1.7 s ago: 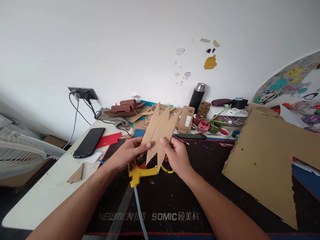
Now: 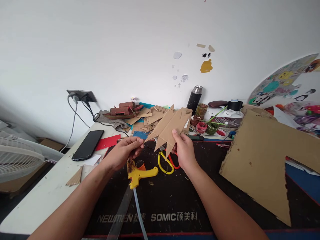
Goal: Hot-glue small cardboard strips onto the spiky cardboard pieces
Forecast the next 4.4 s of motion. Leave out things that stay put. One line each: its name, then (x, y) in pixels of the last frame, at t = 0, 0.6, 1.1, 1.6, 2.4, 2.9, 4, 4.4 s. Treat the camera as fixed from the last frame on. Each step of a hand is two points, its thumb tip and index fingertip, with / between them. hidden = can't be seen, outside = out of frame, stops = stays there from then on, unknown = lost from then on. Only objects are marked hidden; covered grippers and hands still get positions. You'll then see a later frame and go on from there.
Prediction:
spiky cardboard piece: (170, 129) (160, 136) (157, 137) (156, 139) (156, 134) (156, 134) (163, 130) (150, 135)
left hand: (145, 140)/(141, 149) (146, 146)/(152, 139) (142, 143)/(148, 141) (141, 145)/(148, 142) (146, 144)/(152, 142) (149, 145)/(153, 145) (140, 140)/(142, 139) (146, 138)/(149, 139)
right hand: (173, 128)/(174, 141) (165, 133)/(165, 143) (166, 131)/(167, 144) (164, 133)/(164, 143) (163, 134)/(166, 145) (164, 134)/(167, 148) (168, 130)/(171, 144) (156, 140)/(159, 152)

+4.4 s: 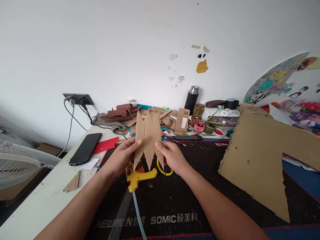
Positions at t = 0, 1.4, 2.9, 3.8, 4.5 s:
spiky cardboard piece: (149, 137) (139, 130) (151, 145) stops
left hand: (144, 140)/(148, 141) (137, 137)/(136, 137) (148, 142)/(149, 144) (150, 143)/(150, 147) (150, 143)/(147, 151)
right hand: (154, 142)/(157, 153) (162, 135)/(158, 144) (157, 140)/(159, 148) (158, 141)/(163, 151) (157, 141)/(160, 149)

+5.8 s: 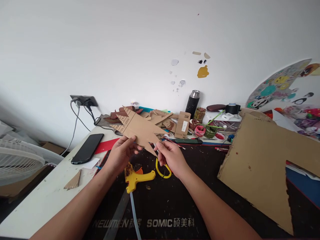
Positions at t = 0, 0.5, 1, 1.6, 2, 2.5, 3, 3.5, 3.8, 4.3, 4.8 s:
spiky cardboard piece: (138, 129) (140, 130) (138, 127) (132, 134) (111, 142) (127, 148) (143, 151) (145, 153) stops
left hand: (138, 137)/(134, 140) (135, 133)/(131, 142) (134, 134)/(129, 144) (127, 131)/(123, 141) (130, 138)/(120, 142) (131, 134)/(129, 142) (140, 136)/(139, 145) (150, 151)/(148, 148) (150, 152)/(148, 148) (151, 155)/(149, 150) (152, 155)/(149, 151)

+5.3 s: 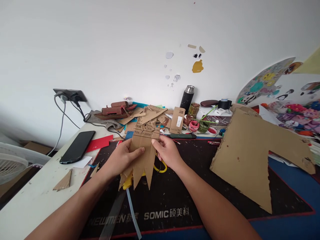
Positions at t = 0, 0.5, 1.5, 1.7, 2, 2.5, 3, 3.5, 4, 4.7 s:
spiky cardboard piece: (142, 150) (142, 150) (127, 130) (124, 123) (133, 127) (145, 128) (143, 153) (144, 139) (160, 130) (160, 131)
yellow hot glue gun: (128, 179) (128, 179) (128, 179) (128, 179) (128, 179) (128, 179) (128, 179) (128, 179) (136, 172) (130, 149)
left hand: (149, 149)/(145, 145) (147, 149)/(143, 145) (124, 128)/(124, 127) (125, 129)/(122, 128) (136, 136)/(134, 136) (143, 153)/(148, 142) (137, 136)/(139, 139) (142, 127)/(143, 131) (144, 173)/(144, 170) (134, 149)/(135, 149)
right hand: (150, 140)/(154, 146) (149, 143)/(153, 148) (156, 133)/(154, 143) (146, 143)/(147, 149) (144, 144)/(145, 145) (162, 128)/(166, 143) (157, 134)/(162, 145) (148, 129)/(148, 134) (165, 121)/(164, 122) (164, 122)/(164, 124)

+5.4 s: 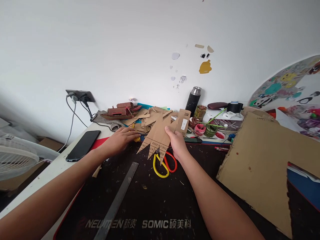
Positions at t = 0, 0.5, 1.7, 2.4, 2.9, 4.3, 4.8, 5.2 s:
spiky cardboard piece: (158, 137) (151, 141) (150, 147) (150, 147) (153, 146) (156, 140) (154, 134) (151, 132)
yellow hot glue gun: (133, 139) hidden hidden hidden (127, 133) stops
left hand: (130, 138)/(140, 136) (148, 129)/(144, 138) (148, 137)/(140, 142) (147, 136)/(139, 140) (150, 144)/(143, 147) (150, 147)/(144, 146) (153, 142)/(151, 139) (149, 142)/(147, 139)
right hand: (164, 125)/(163, 128) (153, 132)/(152, 135) (149, 139)/(148, 138) (151, 137)/(150, 137) (153, 136)/(153, 138) (156, 133)/(157, 138) (154, 132)/(155, 135) (148, 135)/(153, 140)

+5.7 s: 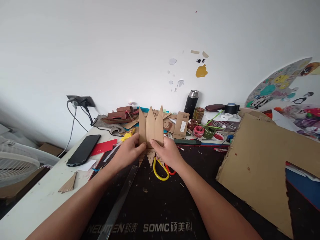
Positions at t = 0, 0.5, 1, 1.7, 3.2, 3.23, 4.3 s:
spiky cardboard piece: (151, 135) (151, 135) (151, 135) (150, 137) (143, 143) (144, 143) (151, 137)
left hand: (147, 144)/(140, 145) (149, 145)/(148, 143) (149, 145)/(148, 142) (146, 146)/(142, 145) (136, 131)/(132, 138) (137, 132)/(134, 138) (146, 146)/(142, 143)
right hand: (148, 141)/(154, 145) (148, 142)/(152, 146) (148, 142)/(152, 145) (147, 143)/(151, 146) (143, 152)/(149, 157) (143, 151)/(148, 156) (148, 143)/(150, 144)

